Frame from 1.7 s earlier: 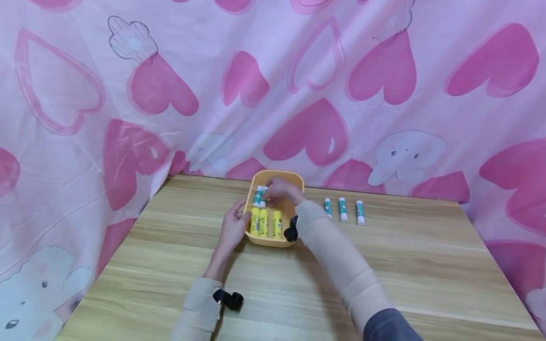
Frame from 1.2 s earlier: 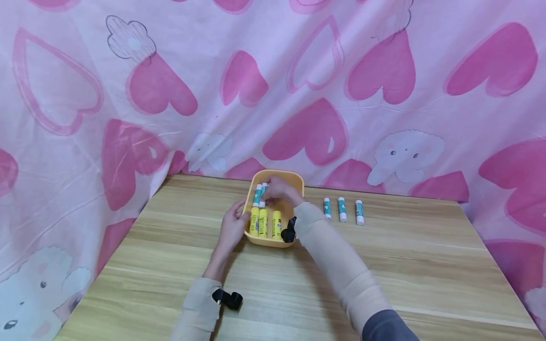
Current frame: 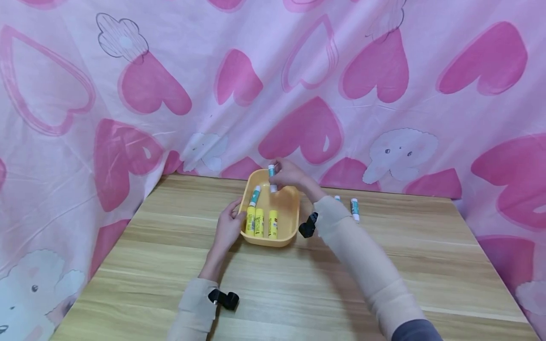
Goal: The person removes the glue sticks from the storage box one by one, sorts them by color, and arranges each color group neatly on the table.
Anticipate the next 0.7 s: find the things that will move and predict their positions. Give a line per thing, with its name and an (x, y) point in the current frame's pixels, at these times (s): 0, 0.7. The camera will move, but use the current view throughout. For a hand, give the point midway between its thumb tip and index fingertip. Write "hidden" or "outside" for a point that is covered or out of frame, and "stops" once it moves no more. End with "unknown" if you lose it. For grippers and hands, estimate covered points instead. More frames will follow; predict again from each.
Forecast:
teal and white glue stick: (272, 177) (294, 179)
right hand: (270, 175) (291, 175)

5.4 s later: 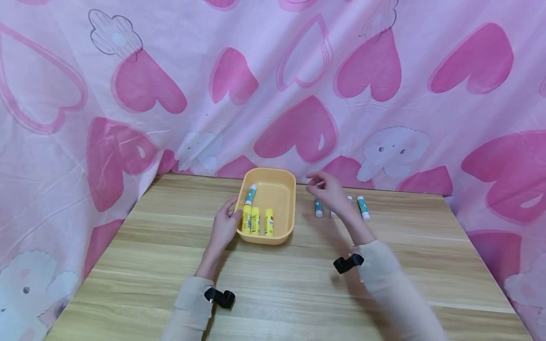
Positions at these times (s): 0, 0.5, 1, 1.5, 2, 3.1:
right hand: (308, 182) (275, 177) (259, 174) (250, 175) (249, 178) (246, 194)

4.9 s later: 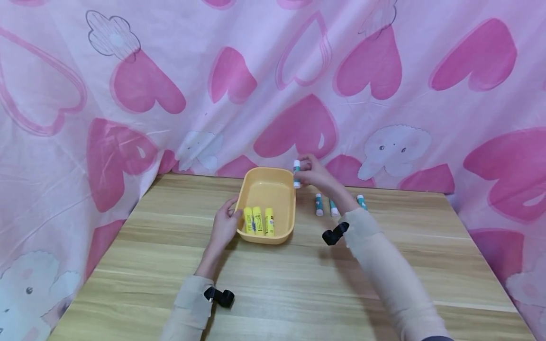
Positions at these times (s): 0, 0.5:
teal and white glue stick: (297, 174) (319, 181)
right hand: (297, 166) (319, 174)

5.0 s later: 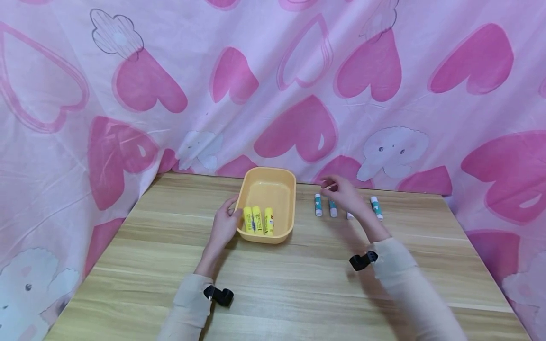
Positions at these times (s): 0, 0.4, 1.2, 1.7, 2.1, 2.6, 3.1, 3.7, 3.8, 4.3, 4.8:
yellow glue stick: (269, 222) (269, 222) (269, 222) (269, 222) (269, 222) (266, 221) (266, 214) (279, 207) (284, 208) (301, 211) (310, 217)
right hand: (322, 185) (307, 186) (276, 196) (267, 204) (265, 210) (262, 217) (263, 206) (277, 198) (282, 199) (301, 202) (309, 208)

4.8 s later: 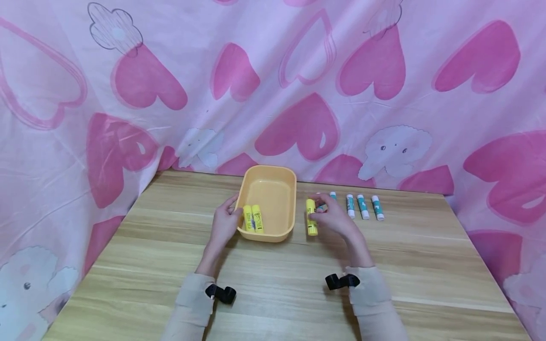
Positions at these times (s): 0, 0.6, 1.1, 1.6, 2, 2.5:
yellow glue stick: (311, 217) (319, 228) (320, 232) stops
right hand: (310, 207) (317, 219) (319, 224) (321, 221) (323, 208) (310, 194)

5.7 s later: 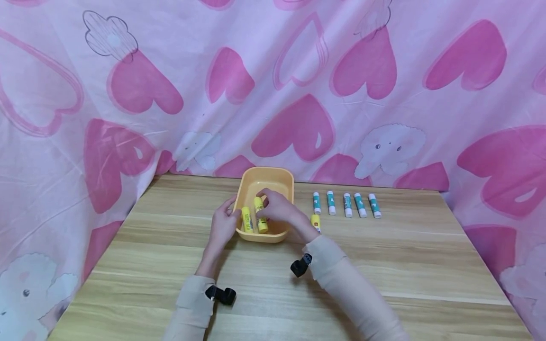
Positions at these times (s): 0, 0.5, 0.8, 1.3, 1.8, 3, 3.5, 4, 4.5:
yellow glue stick: (260, 214) (269, 206) (276, 204) (292, 202) (308, 205) (332, 226) (333, 231) (332, 232) (327, 232)
right hand: (256, 207) (266, 198) (273, 195) (289, 193) (307, 196) (332, 217) stops

